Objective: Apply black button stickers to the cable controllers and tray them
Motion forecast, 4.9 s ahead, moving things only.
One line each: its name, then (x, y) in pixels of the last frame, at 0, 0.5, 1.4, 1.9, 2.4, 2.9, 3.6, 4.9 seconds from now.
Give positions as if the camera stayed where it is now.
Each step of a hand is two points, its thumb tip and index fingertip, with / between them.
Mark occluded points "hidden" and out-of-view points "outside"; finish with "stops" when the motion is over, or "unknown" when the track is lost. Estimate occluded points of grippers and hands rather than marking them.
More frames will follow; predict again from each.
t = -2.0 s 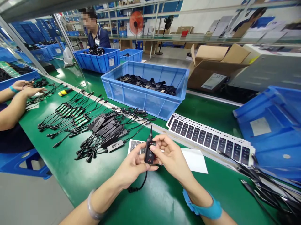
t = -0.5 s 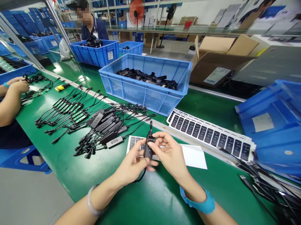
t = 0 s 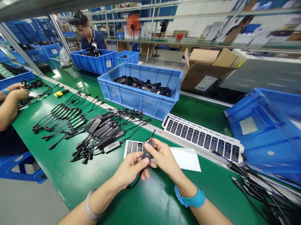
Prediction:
black cable controller: (111, 147) (111, 147) (111, 147) (111, 147) (116, 134) (133, 142) (146, 152) (145, 154)
white sticker backing sheet: (176, 157) (176, 157) (156, 156) (155, 156) (179, 154) stops
black button sticker: hidden hidden (145, 152) (148, 146) (153, 141) (150, 146) (146, 152) (147, 151)
left hand: (153, 158)/(153, 164) (150, 155)/(150, 161) (124, 157)/(134, 151) (118, 148)/(124, 143) (115, 137)/(113, 138) (136, 150)/(136, 140) (151, 164)/(149, 150) (151, 161)/(149, 150)
right hand: (144, 143)/(146, 148) (145, 148)/(144, 137) (178, 152)/(171, 147) (155, 145)/(155, 148) (160, 139)/(161, 138) (155, 139)/(157, 140) (146, 144)/(150, 143) (146, 145)/(148, 143)

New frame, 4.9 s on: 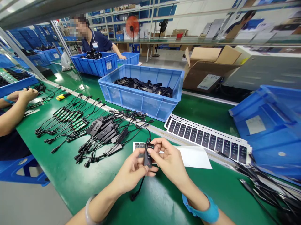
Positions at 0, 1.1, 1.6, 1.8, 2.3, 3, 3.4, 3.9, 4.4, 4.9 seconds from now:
black cable controller: (148, 156) (152, 156) hidden outside hidden hidden hidden hidden hidden hidden
black cable controller: (114, 149) (114, 149) (114, 149) (114, 149) (114, 149) (124, 143) (130, 139) (147, 152) stops
white sticker backing sheet: (183, 156) (183, 156) (166, 154) (168, 158) (175, 158) (182, 156) stops
black button sticker: (146, 153) (146, 153) (146, 153) (146, 153) (146, 153) (151, 145) (155, 147) (148, 152) stops
left hand: (155, 165)/(151, 153) (156, 161)/(157, 167) (138, 156)/(139, 147) (133, 156)/(136, 148) (134, 156)/(138, 153) (129, 147)/(131, 144) (130, 142)/(132, 139) (152, 166)/(149, 146) (153, 166)/(151, 148) (153, 166)/(152, 147)
right hand: (148, 148)/(150, 146) (148, 151)/(144, 141) outside outside (147, 152)/(146, 144) (156, 141)/(157, 145) (160, 139)/(162, 141) (147, 146)/(152, 144) stops

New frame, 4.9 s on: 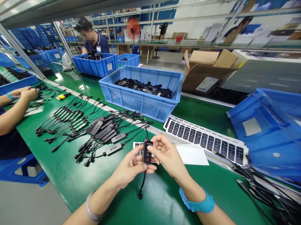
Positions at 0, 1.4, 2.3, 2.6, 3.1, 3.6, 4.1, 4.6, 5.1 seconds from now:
black cable controller: (147, 153) (147, 151) (238, 163) hidden hidden hidden hidden hidden hidden
black cable controller: (113, 149) (113, 149) (113, 149) (113, 149) (113, 149) (115, 145) (140, 148) (145, 152) (145, 152)
white sticker backing sheet: (181, 154) (181, 154) (173, 158) (171, 160) (175, 162) (179, 160) stops
black button sticker: (148, 153) (148, 150) (231, 160) hidden hidden hidden hidden hidden hidden
black button sticker: (142, 152) (142, 152) (142, 152) (142, 152) (142, 152) (153, 148) (148, 151) stops
left hand: (153, 165)/(151, 147) (157, 168)/(155, 163) (143, 158)/(145, 151) (131, 155)/(138, 150) (132, 156)/(136, 156) (111, 149)/(110, 146) (147, 160)/(146, 148) (150, 164)/(150, 151) (152, 164)/(150, 151)
right hand: (148, 145)/(152, 144) (141, 157)/(143, 140) (220, 157)/(213, 142) outside (143, 149)/(140, 145) (158, 140)/(160, 143) (148, 144)/(151, 143) (146, 145)/(149, 142) (146, 146)/(149, 143)

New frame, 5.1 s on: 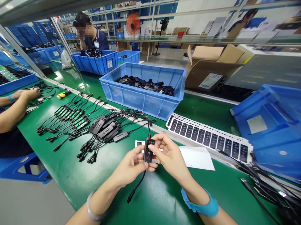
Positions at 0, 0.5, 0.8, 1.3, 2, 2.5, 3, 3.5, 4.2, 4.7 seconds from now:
black cable controller: (149, 151) (148, 151) (148, 151) (150, 148) (149, 152) (172, 156) hidden hidden hidden hidden
white sticker backing sheet: (183, 156) (183, 156) (183, 156) (183, 156) (183, 156) (183, 156) (178, 170) (176, 164) (162, 145) (162, 145)
black button sticker: (150, 151) (150, 150) (150, 150) (150, 148) (149, 151) (171, 155) hidden hidden hidden hidden
black button sticker: (139, 144) (139, 144) (139, 144) (139, 144) (139, 144) (139, 144) (139, 144) (140, 147) (153, 139) (158, 136)
left hand: (156, 163)/(153, 149) (155, 160)/(153, 149) (156, 160)/(152, 150) (154, 160)/(153, 150) (154, 155)/(155, 157) (154, 161)/(154, 153) (140, 160)/(145, 143) (141, 164)/(140, 136) (125, 140)/(125, 133) unknown
right hand: (149, 145)/(152, 141) (149, 145)/(150, 141) (149, 144)/(152, 140) (153, 142)/(164, 127) (154, 138)/(147, 140) (172, 147)/(167, 135) (283, 190)/(274, 174) (141, 153)/(139, 145) (161, 136)/(159, 137) (167, 136)/(165, 133)

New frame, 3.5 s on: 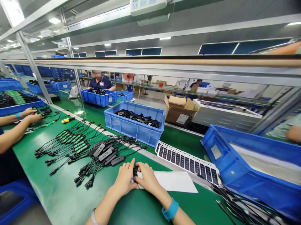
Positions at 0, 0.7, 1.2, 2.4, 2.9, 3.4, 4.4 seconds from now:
black cable controller: (118, 161) (121, 159) hidden (145, 170) (145, 170) (144, 170) (142, 172)
white sticker backing sheet: (165, 181) (153, 165) stops
black button sticker: (135, 171) (147, 160) (150, 156) (145, 171) (145, 172) (144, 172) (142, 172)
left hand: (137, 189)/(136, 160) (123, 163)/(123, 156) unknown
right hand: (137, 177)/(135, 168) (152, 156)/(151, 157) (155, 154)/(154, 153) (144, 163)/(143, 162) (144, 164)/(143, 162) (143, 165)/(142, 161) (143, 164)/(139, 158)

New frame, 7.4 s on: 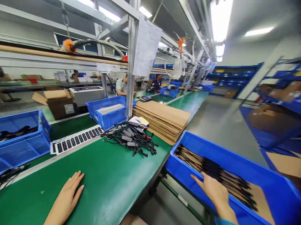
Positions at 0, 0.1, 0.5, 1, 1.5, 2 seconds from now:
black cable controller: hidden hidden hidden (118, 158) (124, 167) (122, 172)
left hand: (83, 186)/(84, 175) (83, 185)/(83, 174) (87, 182)/(88, 175) (114, 167)/(117, 150) (118, 169)/(124, 161) (117, 176)/(120, 168)
right hand: (193, 176)/(198, 180) (184, 168)/(189, 169) (140, 130)/(134, 122) (131, 156)/(120, 156) (129, 151)/(124, 150) (127, 152)/(124, 151)

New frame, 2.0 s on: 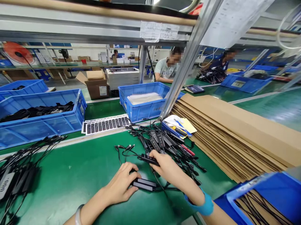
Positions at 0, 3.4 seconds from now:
left hand: (136, 188)/(141, 180) (155, 162)/(156, 154)
right hand: (154, 163)/(150, 161) outside/(265, 218)

